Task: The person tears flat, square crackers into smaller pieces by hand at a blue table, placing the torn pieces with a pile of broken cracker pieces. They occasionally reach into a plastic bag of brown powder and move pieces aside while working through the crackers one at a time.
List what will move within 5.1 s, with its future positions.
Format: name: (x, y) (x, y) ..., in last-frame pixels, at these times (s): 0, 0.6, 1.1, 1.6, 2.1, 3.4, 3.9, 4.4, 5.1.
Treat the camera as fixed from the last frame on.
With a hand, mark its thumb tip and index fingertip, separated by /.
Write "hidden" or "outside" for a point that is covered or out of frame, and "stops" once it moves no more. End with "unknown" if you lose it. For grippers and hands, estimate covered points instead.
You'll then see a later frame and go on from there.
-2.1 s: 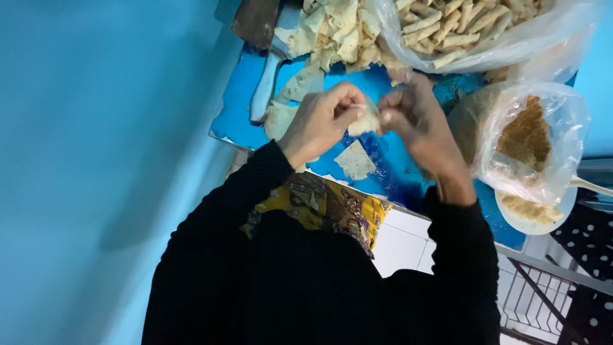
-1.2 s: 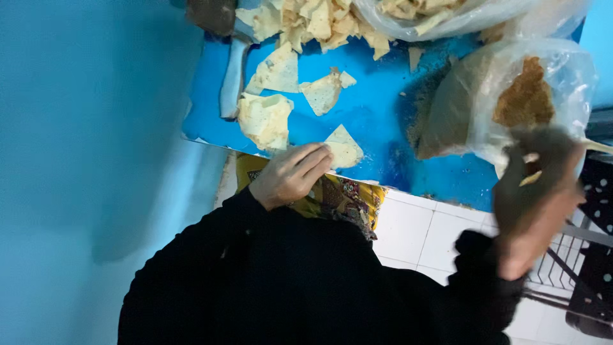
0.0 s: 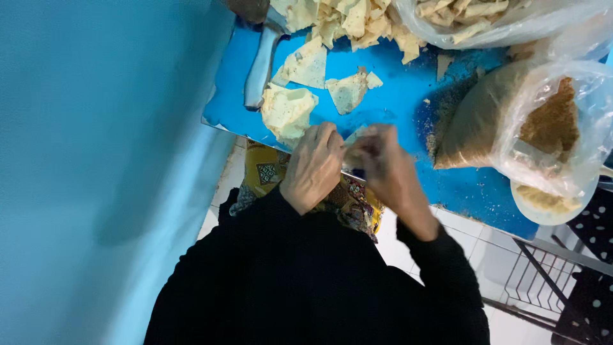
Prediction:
triangular pale cracker sheet: (354, 146) (361, 151) (362, 151) (358, 140) (359, 140) (364, 134) (363, 133) (356, 143) (352, 142)
left hand: (342, 151)/(335, 145) (349, 153)/(340, 149) (336, 164)/(354, 149) (343, 160)/(347, 151) (345, 149)/(351, 140) (351, 146)/(353, 136) (346, 150)/(351, 142) (341, 165)/(343, 145) (287, 126)/(280, 102)
right hand: (360, 151)/(368, 134) (381, 157)/(387, 142) (383, 157)/(388, 133) (371, 165)/(373, 138) (371, 146)/(379, 109) (372, 147)/(373, 131) (371, 149)/(373, 126) (374, 166)/(372, 142) (364, 142)/(368, 104)

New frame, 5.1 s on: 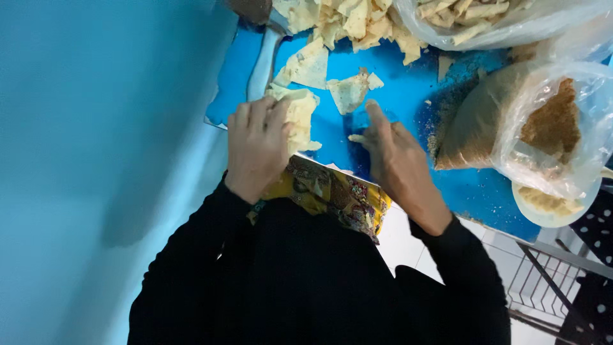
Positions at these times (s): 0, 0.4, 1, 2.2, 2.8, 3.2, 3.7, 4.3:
triangular pale cracker sheet: (299, 117) (292, 116) (351, 132) (357, 144) (373, 156) (370, 149) (360, 162) (366, 157)
left hand: (292, 125)/(285, 101) (286, 119)/(283, 112) (329, 121)/(339, 114) (352, 140)/(359, 131) (364, 153)/(360, 148) (363, 152)/(370, 148) (360, 153)/(365, 151) (347, 183)/(349, 155)
right hand: (368, 140)/(372, 102) (361, 112)/(368, 63) (359, 115)/(359, 76) (376, 154)/(413, 104) (388, 154)/(417, 110) (366, 175)/(398, 136) (377, 162)/(401, 116) (537, 231)/(559, 201)

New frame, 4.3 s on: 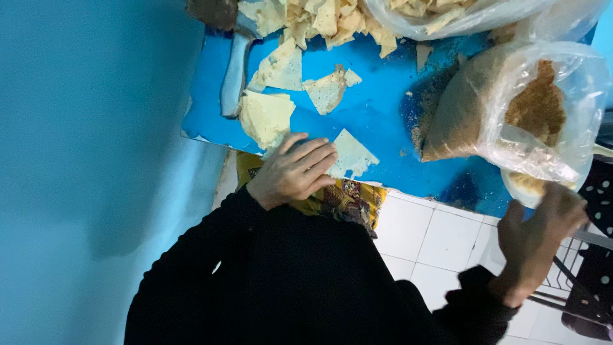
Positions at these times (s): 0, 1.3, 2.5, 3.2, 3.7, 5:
triangular pale cracker sheet: (351, 155) (337, 157) (341, 160) stops
left hand: (334, 183)/(334, 155) (318, 170)/(326, 165) (320, 175)/(324, 165) (323, 153)/(326, 141) outside outside
right hand: (525, 212)/(544, 182) (367, 160)/(340, 136) outside (330, 28)/outside (338, 22)/outside outside

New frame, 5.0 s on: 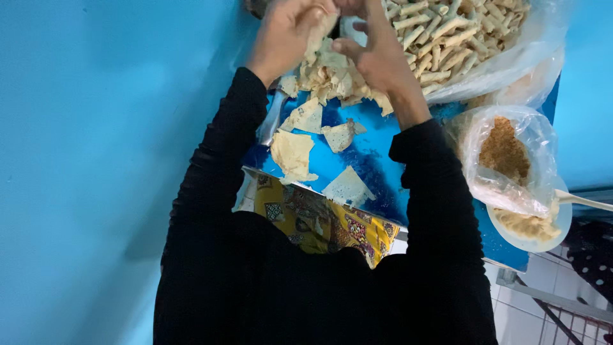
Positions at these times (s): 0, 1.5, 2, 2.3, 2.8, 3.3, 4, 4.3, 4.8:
ragged pale cracker piece: (321, 27) (354, 114) (365, 149) (345, 102) hidden hidden hidden hidden hidden
small pale cracker scrap: hidden hidden hidden (382, 144) (360, 178) (350, 192) (348, 197) stops
left hand: (329, 4)/(338, 2) (349, 101)/(355, 92) (364, 152)/(364, 149) (338, 102)/(348, 93) (355, 176)/(352, 172) (339, 213)/(340, 200) (338, 213)/(334, 202) (332, 203)/(325, 196) (332, 196)/(320, 187)
right hand: (333, 40)/outside (348, 113)/(377, 57) (384, 131)/(403, 100) (390, 135)/(421, 96) (366, 179)/(382, 142) (361, 196)/(367, 162) (501, 157)/(501, 146) (466, 149)/(480, 128) (384, 184)/(391, 170)

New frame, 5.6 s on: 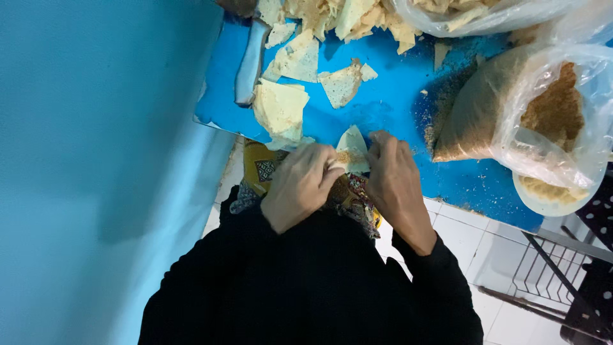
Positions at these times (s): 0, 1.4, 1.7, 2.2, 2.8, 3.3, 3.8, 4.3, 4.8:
triangular pale cracker sheet: (351, 150) (353, 145) (354, 145) (350, 141) (353, 137) (352, 140) (356, 141) (359, 137) (353, 134)
left hand: (341, 170)/(331, 160) (339, 164)/(346, 154) (340, 159)/(344, 152) (340, 169)/(348, 154) (345, 155)/(348, 154) (345, 162)/(348, 152) (346, 154)/(349, 150) (348, 153)/(348, 150) (343, 154)/(344, 147)
right hand: (371, 154)/(376, 136) (369, 159)/(367, 140) (365, 184)/(368, 142) (362, 155)/(361, 115) (365, 154)/(365, 116) (368, 156)/(365, 120) (382, 155)/(394, 116) (367, 157)/(365, 134) (365, 147)/(369, 105)

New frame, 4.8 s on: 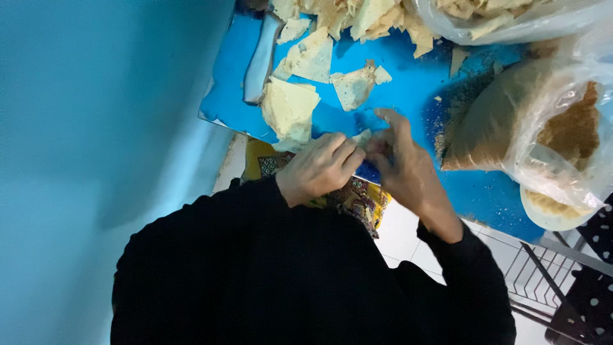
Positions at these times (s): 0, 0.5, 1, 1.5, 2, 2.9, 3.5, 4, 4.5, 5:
triangular pale cracker sheet: hidden hidden hidden hidden (298, 117) (297, 123) (366, 142) (359, 140) (369, 142) (369, 140)
left hand: (350, 161)/(352, 153) (346, 162)/(352, 150) (347, 168)/(342, 155) (358, 148)/(356, 106) (294, 124)/(289, 96) (288, 120)/(289, 89) (329, 153)/(333, 136) (345, 162)/(349, 151) (344, 162)/(348, 151) (348, 156)/(356, 148)
right hand: (373, 155)/(382, 114) (376, 158)/(379, 130) (373, 168)/(372, 140) (373, 153)/(374, 119) (384, 145)/(392, 105) (312, 111)/(310, 66) (412, 145)/(434, 106) (370, 147)/(373, 120) (418, 99)/(425, 61) (555, 234)/(584, 222)

